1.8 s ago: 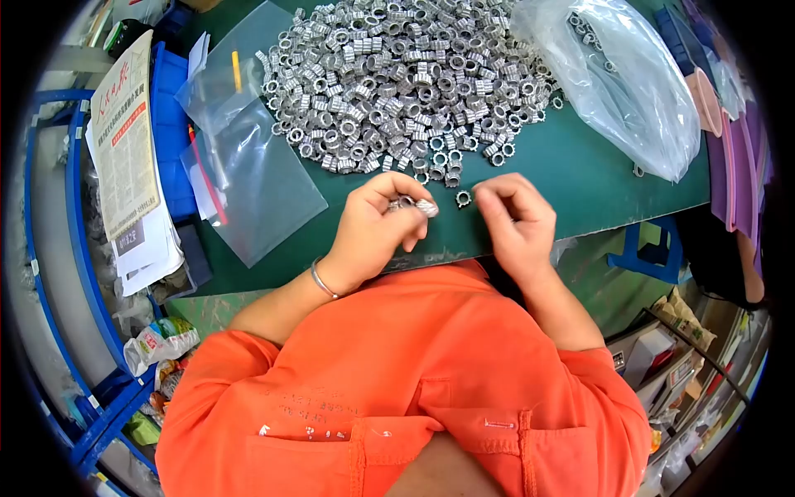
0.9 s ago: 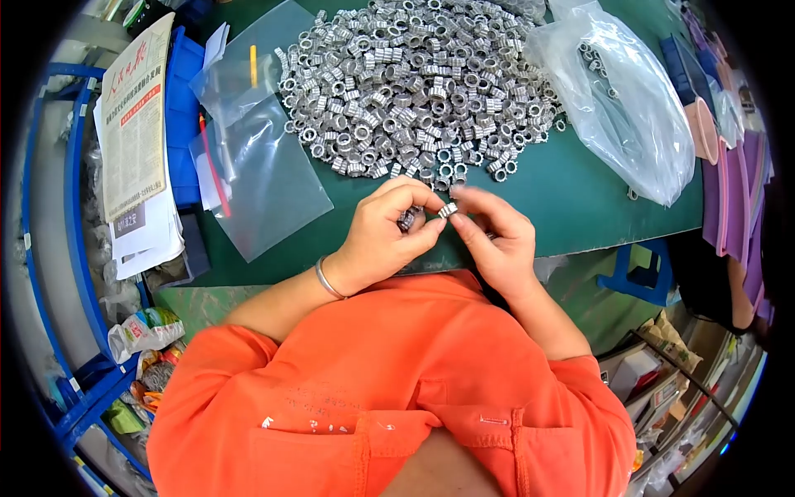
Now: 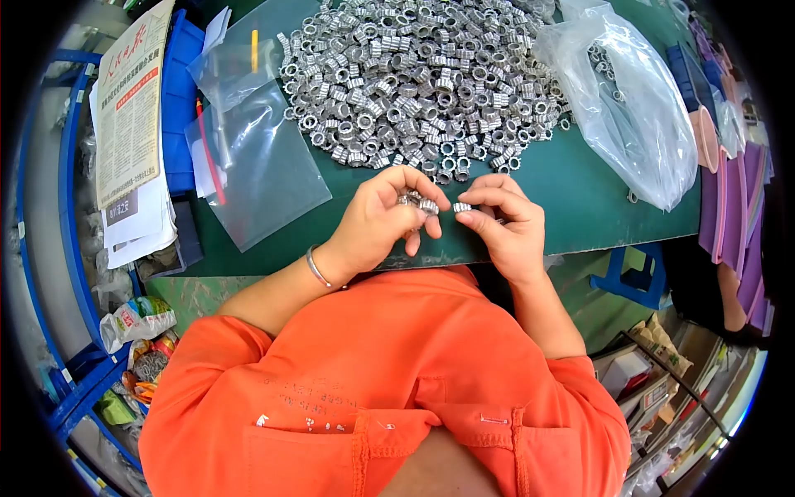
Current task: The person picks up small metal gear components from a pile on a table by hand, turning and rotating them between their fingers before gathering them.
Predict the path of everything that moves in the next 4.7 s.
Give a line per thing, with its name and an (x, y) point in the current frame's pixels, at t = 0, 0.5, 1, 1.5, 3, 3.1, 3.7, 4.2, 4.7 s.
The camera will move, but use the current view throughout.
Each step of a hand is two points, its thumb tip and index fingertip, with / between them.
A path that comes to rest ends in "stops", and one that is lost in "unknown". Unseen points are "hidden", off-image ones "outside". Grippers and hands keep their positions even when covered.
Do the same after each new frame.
small metal gear: (443, 178) (443, 178) (455, 199) (440, 201) hidden hidden hidden hidden hidden
left hand: (429, 210)/(432, 190) (439, 224)/(438, 208) (441, 201)/(437, 199) (434, 212)/(436, 198) (430, 202)/(445, 195) (428, 203)/(447, 195) (434, 212)/(437, 197) (438, 212)/(439, 197) (439, 221)/(440, 205)
right hand: (459, 214)/(463, 197) (460, 214)/(460, 194) (458, 203)/(464, 193) (470, 180)/(463, 165) (445, 212)/(468, 188) (446, 212)/(471, 185) (452, 210)/(456, 193) (455, 213)/(474, 178) (452, 217)/(455, 197)

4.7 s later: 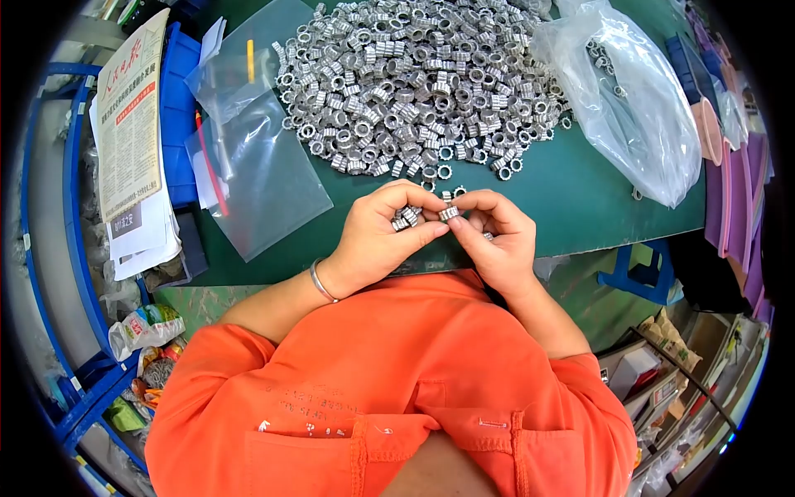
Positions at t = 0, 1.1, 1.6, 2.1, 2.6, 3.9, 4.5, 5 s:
handful of small metal gears: (406, 217) (400, 211) (402, 210) (404, 208) (407, 213) (406, 216) (402, 218) (392, 207)
small metal gear: (488, 236) hidden (443, 210) (447, 208) (449, 215) (444, 214) (443, 215) hidden
left hand: (440, 227)/(440, 211) (429, 217)/(435, 202) (427, 204)/(441, 199) (430, 207)/(437, 201) (432, 211)/(439, 205) (439, 218)/(439, 204) (434, 220)/(438, 208) (399, 206)/(409, 189)
right hand: (452, 223)/(455, 202) (473, 201)/(469, 190) (441, 218)/(450, 202) (448, 216)/(453, 199) (446, 221)/(456, 206) (453, 215)/(454, 205) (452, 220)/(450, 208) (470, 203)/(470, 184)

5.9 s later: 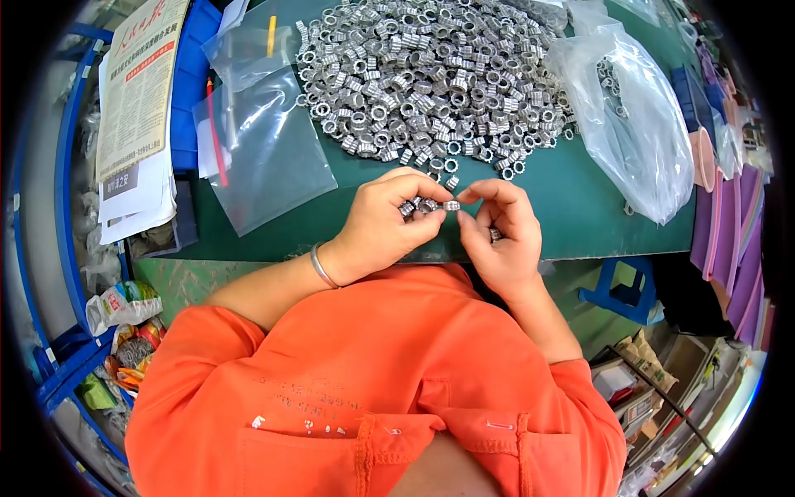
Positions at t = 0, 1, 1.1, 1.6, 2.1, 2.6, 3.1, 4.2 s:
handful of small metal gears: (416, 207) (413, 204) (413, 206) (414, 209) (411, 209) (404, 195) (392, 191) (405, 200)
small metal gear: (494, 232) (448, 201) (449, 204) (451, 207) (446, 211) hidden hidden hidden
small metal gear: hidden (473, 181) (473, 181) (473, 181) (473, 181) (467, 200) (431, 192) hidden
left hand: (439, 215)/(442, 201) (435, 212)/(437, 198) (436, 212)/(437, 200) (438, 215)/(439, 202) (439, 218)/(433, 217) (433, 205)/(441, 190) (422, 197)/(420, 185) (442, 219)/(440, 196)
right hand: (463, 216)/(473, 191) (459, 207)/(459, 193) (456, 214)/(456, 198) (456, 217)/(457, 196) (472, 204)/(466, 193) (462, 207)/(479, 189) (441, 174)/(446, 165) (451, 212)/(459, 197)

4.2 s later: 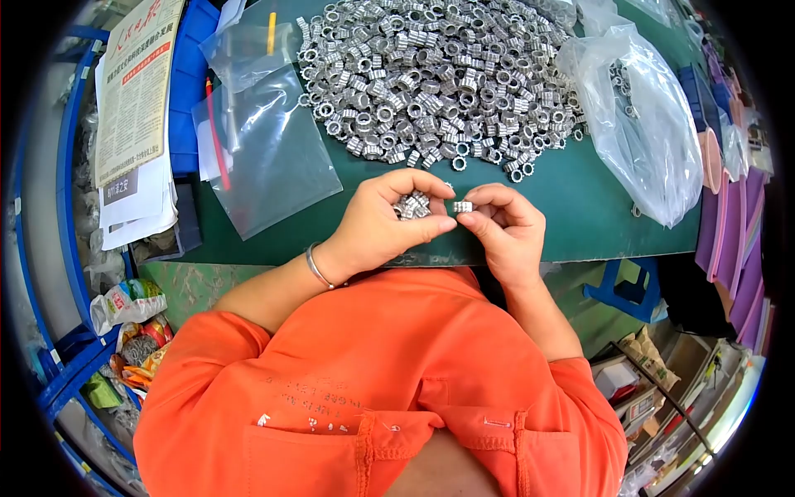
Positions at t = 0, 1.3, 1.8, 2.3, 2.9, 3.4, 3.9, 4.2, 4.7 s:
small metal gear: (462, 206) (451, 200) (451, 203) (452, 205) (453, 205) (456, 206) (455, 207) (451, 209) (436, 207)
left hand: (450, 225)/(449, 200) (439, 212)/(436, 195) (443, 215)/(439, 200) (447, 219)/(443, 201) (441, 217)/(442, 204) (445, 218)/(446, 203) (443, 213)/(444, 197) (437, 215)/(441, 202) (430, 212)/(433, 196)
right hand: (460, 217)/(468, 201) (456, 209)/(461, 193) (456, 215)/(461, 196) (457, 219)/(462, 192) (463, 211)/(459, 194) (457, 213)/(460, 197) (453, 217)/(460, 201) (461, 218)/(464, 205) (469, 200)/(479, 186)

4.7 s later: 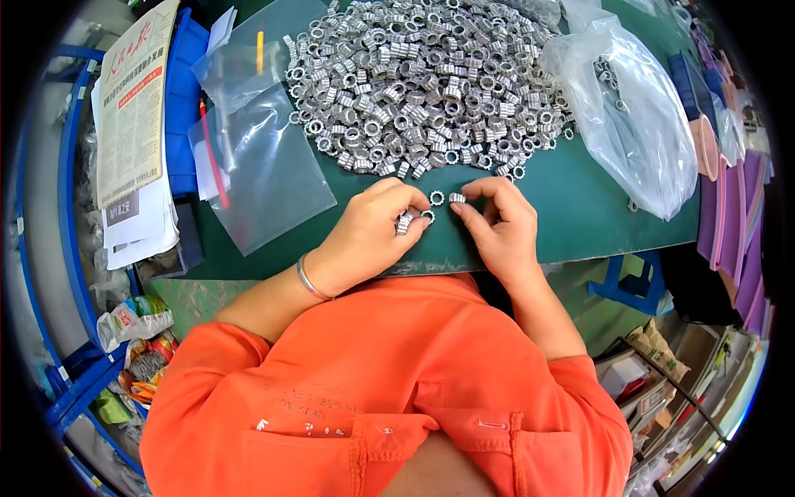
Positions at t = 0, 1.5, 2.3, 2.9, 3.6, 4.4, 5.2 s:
handful of small metal gears: (406, 221) (397, 217) (396, 220) (397, 220) (378, 210) (380, 212) (395, 211)
small metal gear: (457, 198) (441, 211) (440, 210) (440, 211) hidden hidden hidden
small metal gear: (436, 198) hidden (486, 238) hidden hidden hidden hidden
left hand: (422, 221)/(423, 205) (431, 219)/(431, 205) (433, 221)/(437, 208) (428, 216)/(430, 202) (397, 183)/(403, 182) (385, 189)/(402, 179) (424, 212)/(424, 197)
right hand: (461, 207)/(470, 193) (451, 217)/(450, 197) (449, 223)/(473, 193) (442, 220)/(451, 205) (449, 176)/(450, 161) (449, 162)/(457, 152) (440, 209)/(440, 189)

